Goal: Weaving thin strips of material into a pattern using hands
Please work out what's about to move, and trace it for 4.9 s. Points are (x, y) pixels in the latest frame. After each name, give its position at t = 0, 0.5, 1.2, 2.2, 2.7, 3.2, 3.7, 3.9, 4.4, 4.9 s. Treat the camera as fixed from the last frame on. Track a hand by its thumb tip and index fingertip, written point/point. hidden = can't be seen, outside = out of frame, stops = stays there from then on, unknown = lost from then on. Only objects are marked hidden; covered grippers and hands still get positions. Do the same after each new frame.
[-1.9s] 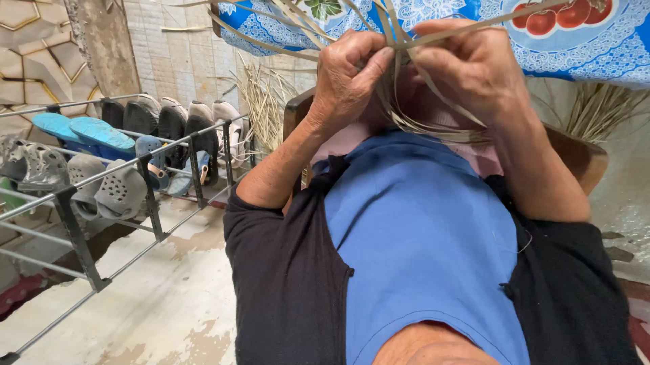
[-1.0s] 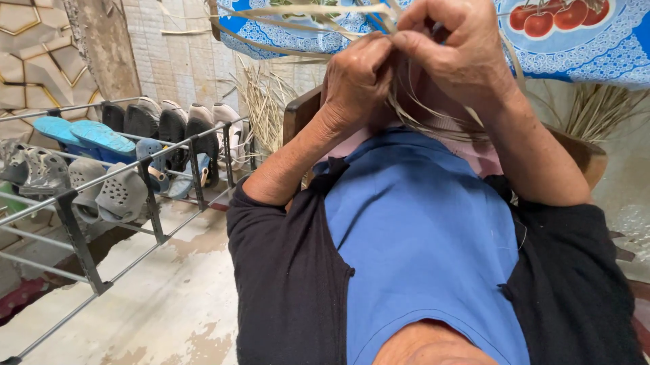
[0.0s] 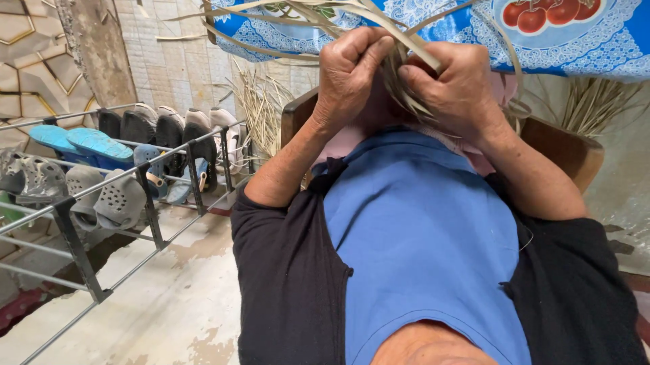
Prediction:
partly woven bunch of dried palm strips: (396, 59) (392, 58) (390, 55) (391, 59) (391, 60) (386, 57) (381, 57) (381, 59) (381, 58) (374, 54)
left hand: (389, 42)/(390, 47) (384, 40)/(383, 50) (382, 48)/(368, 65) (391, 53)/(390, 55) (385, 52)/(380, 53) (383, 38)/(365, 57) (370, 29)/(363, 55) (389, 46)/(382, 42) (381, 40)/(379, 42) (369, 31)/(368, 40)
right hand: (408, 65)/(415, 74) (399, 84)/(425, 102) (433, 36)/(438, 48) (397, 57)/(400, 49) (397, 50)/(398, 41) (394, 46)/(400, 34) (387, 44)/(391, 39) (381, 49)/(385, 43) (402, 49)/(406, 55) (412, 105)/(418, 90)

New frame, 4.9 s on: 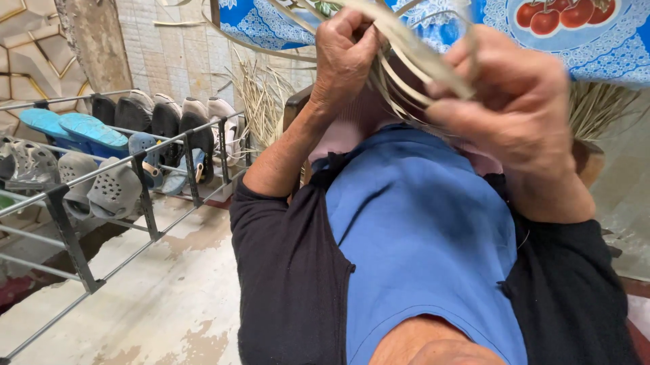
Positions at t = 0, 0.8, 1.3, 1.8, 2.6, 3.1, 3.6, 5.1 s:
partly woven bunch of dried palm strips: (386, 49) (401, 48) (399, 46) (397, 50) (394, 50) (392, 50) (397, 47) (398, 40)
left hand: (380, 24)/(379, 33) (399, 36)/(401, 32) (399, 39)/(398, 43) (392, 35)/(384, 45) (391, 26)/(385, 37) (389, 22)/(390, 32) (393, 20)/(387, 37) (395, 12)/(384, 29)
right hand: (425, 103)/(432, 87) (414, 31)/(403, 35) (442, 56)/(432, 40) (411, 24)/(417, 25) (404, 35)/(416, 30) (397, 37)/(405, 35) (407, 34)/(418, 27) (406, 28)/(426, 22)

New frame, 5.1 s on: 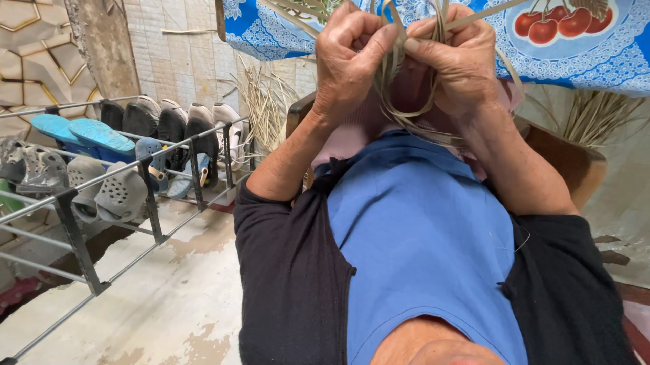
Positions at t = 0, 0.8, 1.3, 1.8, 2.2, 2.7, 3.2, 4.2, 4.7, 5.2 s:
partly woven bunch of dried palm strips: (396, 53) (394, 57) (394, 57) (400, 54) (395, 52) (388, 56) (392, 49) (403, 42) (410, 56) (412, 57)
left hand: (392, 27)/(382, 43) (406, 26)/(386, 42) (404, 21)/(387, 36) (415, 52)/(407, 53) (410, 72)/(406, 70) (362, 51)/(365, 36) (399, 34)/(375, 55) (403, 23)/(405, 24) (426, 41)/(421, 36) (418, 11)/(420, 12)
right hand: (404, 41)/(423, 36) (403, 43)/(413, 34) (400, 44)/(412, 40) (394, 39)/(413, 40) (408, 34)/(413, 31) (400, 53)/(417, 22) (392, 40)/outside unknown

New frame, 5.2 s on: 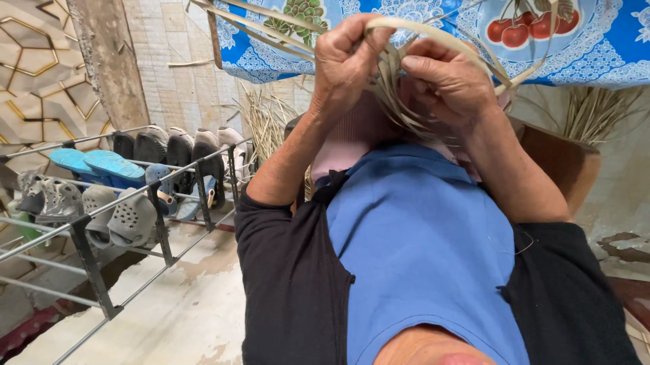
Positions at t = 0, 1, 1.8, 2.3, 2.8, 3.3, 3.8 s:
partly woven bunch of dried palm strips: (390, 69) (401, 82) (399, 89) (393, 90) (396, 84) (393, 92) (398, 86)
left hand: (388, 28)/(391, 28) outside/(344, 5) (358, 10)/(360, 6) (403, 49)/(418, 59) (400, 52)/(387, 59) (388, 67)/(378, 69) unknown
right hand: (405, 63)/(410, 59) (411, 65)/(415, 60) (406, 73)/(409, 68) (401, 85)/(401, 80) (400, 68)/(401, 68) (396, 77)/(400, 71) (408, 66)/(412, 65)

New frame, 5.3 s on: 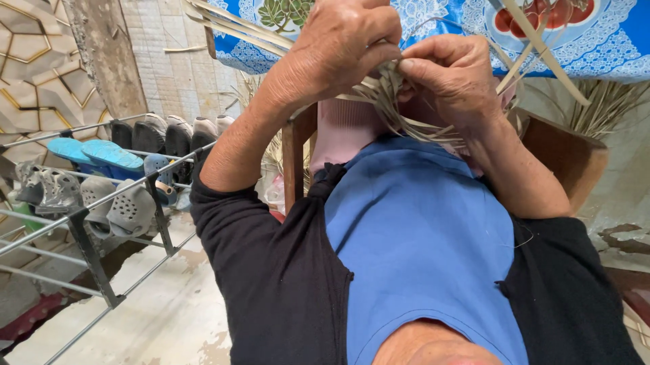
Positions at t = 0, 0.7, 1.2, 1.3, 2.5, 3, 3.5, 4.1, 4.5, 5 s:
partly woven bunch of dried palm strips: (390, 79) (387, 70) (385, 73) (385, 73) (387, 82) (390, 80) (400, 67) (394, 67) (392, 71) (395, 74)
left hand: (395, 48)/(385, 45) (401, 23)/(373, 69) (374, 66)/(374, 70) (370, 66)/(371, 68) (370, 61)/(370, 61) (381, 51)/(382, 56) unknown
right hand: (401, 63)/(402, 61) (398, 52)/(398, 51) (396, 51)/(393, 54) (394, 53)/(394, 53) (398, 65)/(400, 59) (404, 58)/(402, 54) (414, 50)/(416, 49) (410, 48)/(411, 49) (419, 41)/(409, 54) (405, 58)/(412, 55)

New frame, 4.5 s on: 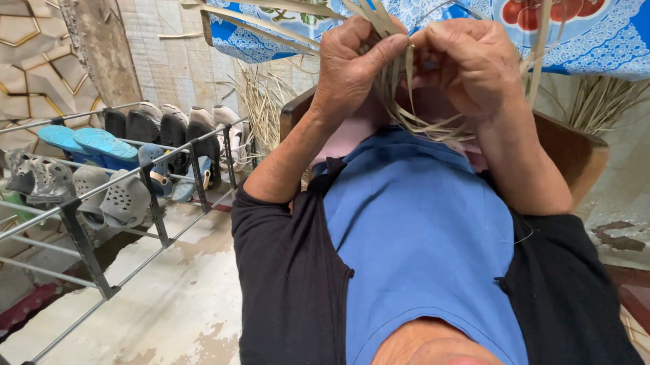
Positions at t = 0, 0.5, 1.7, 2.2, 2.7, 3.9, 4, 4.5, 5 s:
partly woven bunch of dried palm strips: (396, 61) (399, 64) (331, 95) (313, 130) (311, 124) (358, 83) (369, 66) (435, 34) (433, 38)
left hand: (404, 39)/(401, 33) (408, 44)/(405, 40) (297, 76)/(304, 79) (262, 133)/(281, 140) (266, 132)/(280, 138) (354, 62)/(348, 60) (386, 42)/(376, 47) outside/(457, 4) (458, 3)/(455, 8)
right hand: (425, 29)/(414, 43) (410, 48)/(417, 45) (382, 76)/(363, 98) (337, 140)/(325, 124) (345, 135)/(341, 104) (385, 94)/(372, 97) (410, 73)/(395, 63) (454, 30)/(457, 26) (452, 22)/(452, 26)

